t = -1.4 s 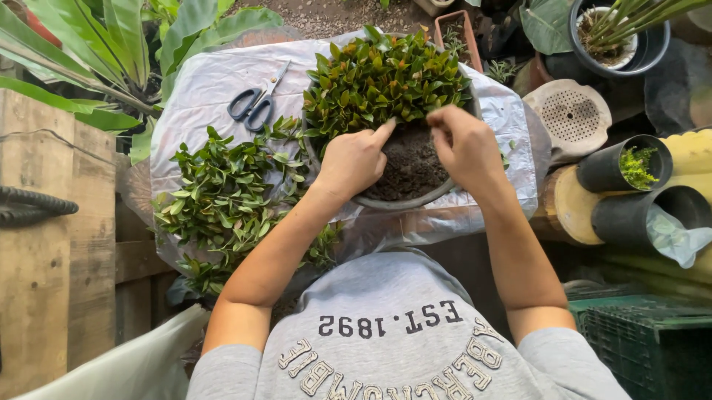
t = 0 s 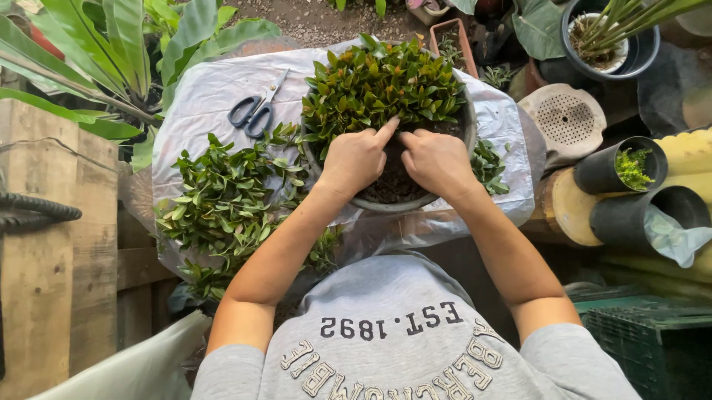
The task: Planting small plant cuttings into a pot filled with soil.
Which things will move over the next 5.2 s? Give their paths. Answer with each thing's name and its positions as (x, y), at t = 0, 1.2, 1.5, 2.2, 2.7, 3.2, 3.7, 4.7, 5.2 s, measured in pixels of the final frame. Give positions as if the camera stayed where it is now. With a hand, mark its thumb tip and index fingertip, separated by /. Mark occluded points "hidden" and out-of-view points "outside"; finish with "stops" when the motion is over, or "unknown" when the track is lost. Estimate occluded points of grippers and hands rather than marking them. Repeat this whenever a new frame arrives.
small leafy plant cutting: hidden hidden hidden (298, 168) (342, 163) (357, 166) (356, 169) (352, 158) (356, 152)
left hand: (381, 152)/(395, 118) (332, 171)/(334, 162) (278, 176)/(287, 157) (283, 179)/(292, 167) (338, 182)/(335, 168) (372, 179)/(355, 163) (372, 170)/(369, 166) (364, 160)/(363, 155) (367, 164)/(366, 149)
right hand: (406, 151)/(408, 145) (408, 145)/(407, 139) (401, 152)/(397, 142) (393, 162)/(389, 151) (370, 179)/(365, 168) (373, 175)/(377, 154) (382, 163)/(386, 160) (397, 163)/(403, 158) (395, 171)/(401, 165)

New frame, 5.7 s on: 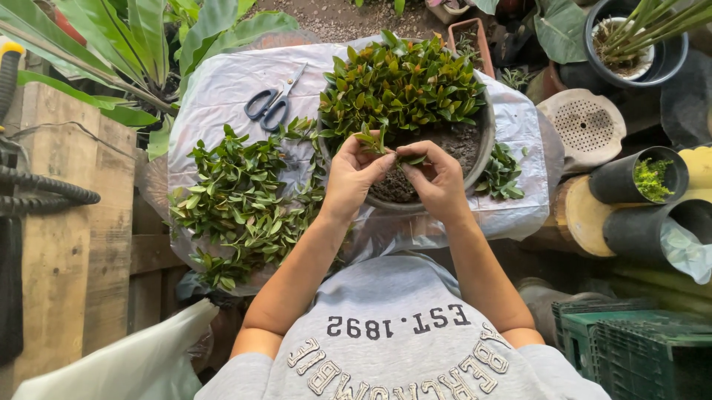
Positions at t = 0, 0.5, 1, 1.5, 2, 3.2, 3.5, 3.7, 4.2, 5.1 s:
small leafy plant cutting: (373, 142) (374, 128) (331, 85) (392, 102) (429, 127) (510, 109) (485, 105) (481, 103) (474, 101) (474, 98)
small bunch of green leaves: (413, 160) (416, 157) (512, 142) (512, 152) hidden hidden hidden hidden hidden hidden
left hand: (389, 157)/(379, 136) (386, 148)/(373, 121) (346, 106)/(326, 88) (384, 121)/(383, 115) (410, 158)/(409, 145) (443, 136)/(470, 104) (440, 136)/(467, 81) stops
right hand: (405, 167)/(403, 153) (401, 156)/(404, 150) (497, 139)/(505, 137) (519, 158)/(510, 135) (439, 152)/(436, 141) (500, 111)/(507, 101) (481, 113)/(488, 107) (478, 113)/(487, 109) (475, 114)/(480, 111) (475, 122)/(476, 116)

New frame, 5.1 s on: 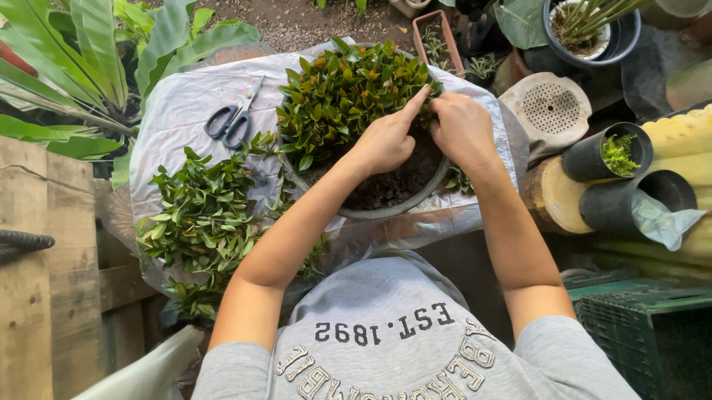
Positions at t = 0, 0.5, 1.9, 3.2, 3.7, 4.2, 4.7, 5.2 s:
bushy light-green plant cutting: hidden hidden hidden hidden (278, 175) (269, 173) (264, 176) (320, 154)
left hand: (404, 139)/(425, 82) (414, 153)/(413, 132) (412, 154)/(405, 144) (400, 172)/(402, 145) (284, 177)/(276, 165) (251, 180)/(257, 167) (233, 181)/(234, 164) (315, 185)/(298, 130)
right hand: (436, 120)/(436, 114) (444, 137)/(441, 130) (436, 142)/(432, 132) (427, 144)/(426, 135) (352, 177)/(365, 179) (350, 179)/(351, 170) (316, 196)/(311, 177) (347, 169)/(346, 152)

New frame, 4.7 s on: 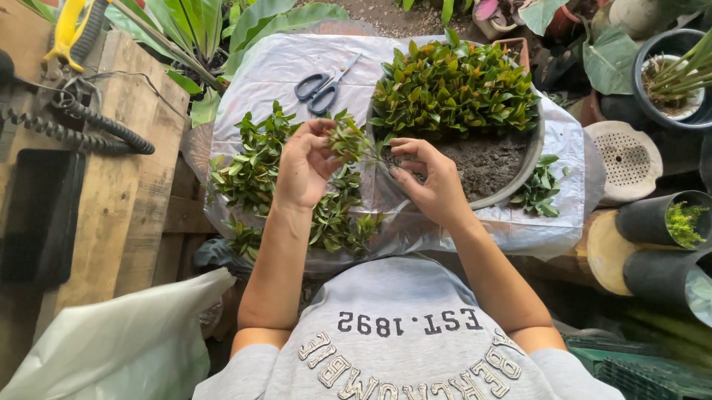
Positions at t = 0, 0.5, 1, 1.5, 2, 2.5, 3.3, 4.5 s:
bushy light-green plant cutting: (352, 140) (413, 132) (408, 132) (405, 133) (412, 143) (411, 127) (422, 130) (435, 125)
left hand: (320, 139)/(327, 123) (408, 156)/(401, 103) (431, 141)/(431, 141) (428, 139)/(426, 134) (435, 140)/(432, 136) (429, 123)/(427, 121) (433, 124)/(432, 123) (448, 142)/(435, 97)
right hand: (395, 171)/(395, 152) (430, 153)/(434, 137) (430, 159)/(430, 150) (447, 145)/(448, 137) (457, 145)/(458, 141) (465, 125)/(466, 120) (443, 142)/(455, 129) (457, 133)/(454, 134)

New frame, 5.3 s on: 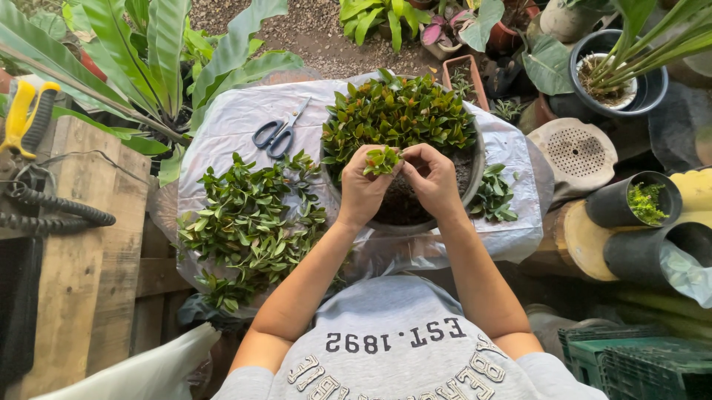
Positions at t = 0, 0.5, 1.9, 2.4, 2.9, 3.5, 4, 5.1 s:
bushy light-green plant cutting: (382, 161) (364, 153) (383, 166) (374, 164) (371, 156) (378, 146) (400, 141) (432, 153)
left hand: (399, 162)/(396, 152) (384, 155)/(389, 153) (396, 168)/(392, 161) (394, 163)/(394, 155) (391, 162)/(388, 157) (400, 165)/(392, 159) (403, 169)/(393, 166) (403, 175)/(403, 171)
right hand: (400, 164)/(403, 160) (402, 160)/(404, 164) (406, 156)/(403, 157) (407, 154)/(405, 155) (510, 153)/(511, 146) (495, 176)/(495, 167) (425, 171)/(424, 157) (416, 165)/(417, 156)

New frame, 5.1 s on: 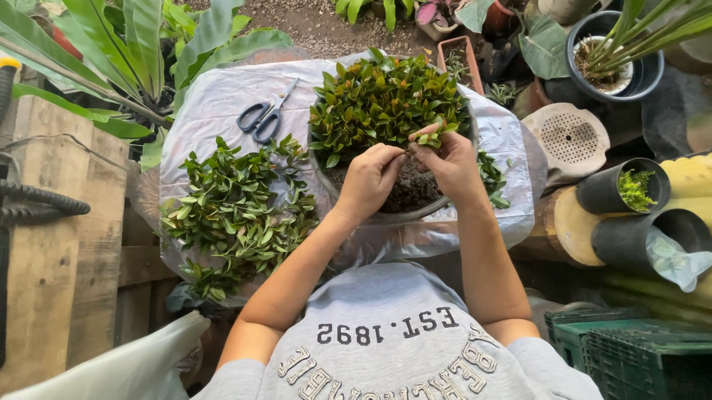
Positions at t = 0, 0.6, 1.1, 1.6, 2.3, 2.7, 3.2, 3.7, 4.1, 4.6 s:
bushy light-green plant cutting: (432, 136) (457, 128) (462, 127) (432, 125) (410, 125) (404, 128) stops
left hand: (402, 158)/(401, 154) (378, 173)/(381, 164) (392, 156)/(409, 131) (382, 148)/(407, 112) (380, 137)/(403, 107) (380, 134)/(403, 106) (381, 138)/(401, 105) (384, 139)/(403, 106) (383, 139)/(404, 106) (387, 153)/(401, 110)
right hand: (415, 148)/(416, 138) (438, 134)/(442, 129) (449, 132)/(451, 124) (426, 136)/(426, 121) (416, 134)/(414, 121) (414, 137)/(409, 123) (412, 137)/(406, 127) (412, 140)/(409, 130) (410, 140)/(409, 132) (410, 144)/(412, 123)

